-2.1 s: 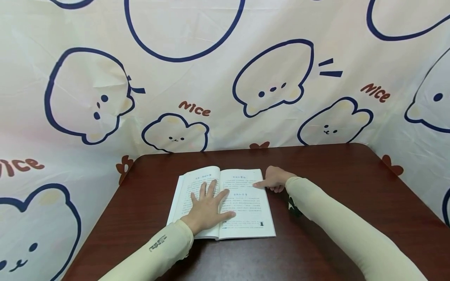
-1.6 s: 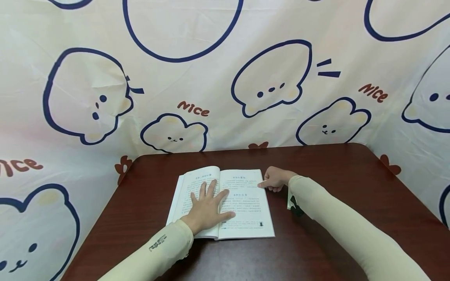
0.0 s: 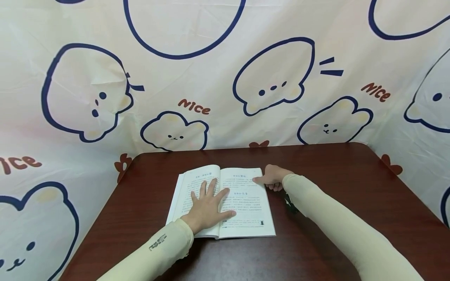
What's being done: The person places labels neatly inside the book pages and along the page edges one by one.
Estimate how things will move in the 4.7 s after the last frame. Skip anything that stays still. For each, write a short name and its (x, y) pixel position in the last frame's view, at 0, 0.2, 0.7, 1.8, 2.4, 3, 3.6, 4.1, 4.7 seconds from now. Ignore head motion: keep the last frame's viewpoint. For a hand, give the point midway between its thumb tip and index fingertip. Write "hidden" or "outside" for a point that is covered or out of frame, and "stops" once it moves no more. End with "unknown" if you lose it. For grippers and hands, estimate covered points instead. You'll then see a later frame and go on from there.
pale green sticky label: hidden hidden (259, 182) (259, 183) (265, 183) (268, 182) stops
right hand: (256, 184) (256, 184) (259, 184) (261, 185) (267, 184) (270, 178) (275, 181) (278, 185) (284, 190)

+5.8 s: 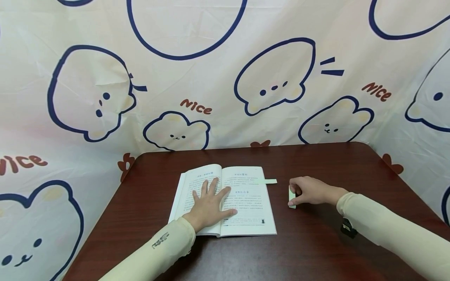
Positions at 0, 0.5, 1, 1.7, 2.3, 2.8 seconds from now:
right hand: (287, 199) (288, 199) (285, 194) (284, 190) (284, 195) (284, 194)

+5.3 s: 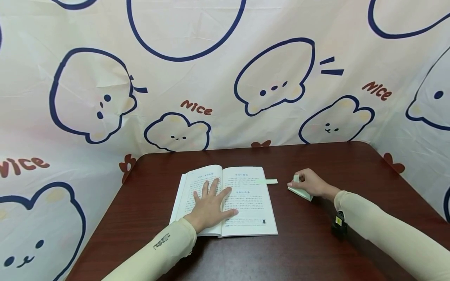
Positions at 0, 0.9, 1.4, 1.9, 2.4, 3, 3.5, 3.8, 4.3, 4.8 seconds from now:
pale green sticky label pad: (301, 193) (301, 194) (302, 193) (302, 194) (300, 196) (296, 200) stops

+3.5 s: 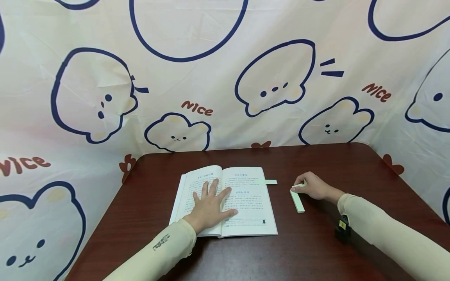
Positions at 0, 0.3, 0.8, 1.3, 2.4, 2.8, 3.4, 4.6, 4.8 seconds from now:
pale green sticky label: (299, 185) (298, 184) (300, 179) (298, 178) (292, 178) (289, 179) (291, 181) (283, 184) (282, 183)
right hand: (287, 190) (288, 188) (289, 181) (287, 181) (285, 173) (284, 179) (284, 179) (278, 186) (278, 187)

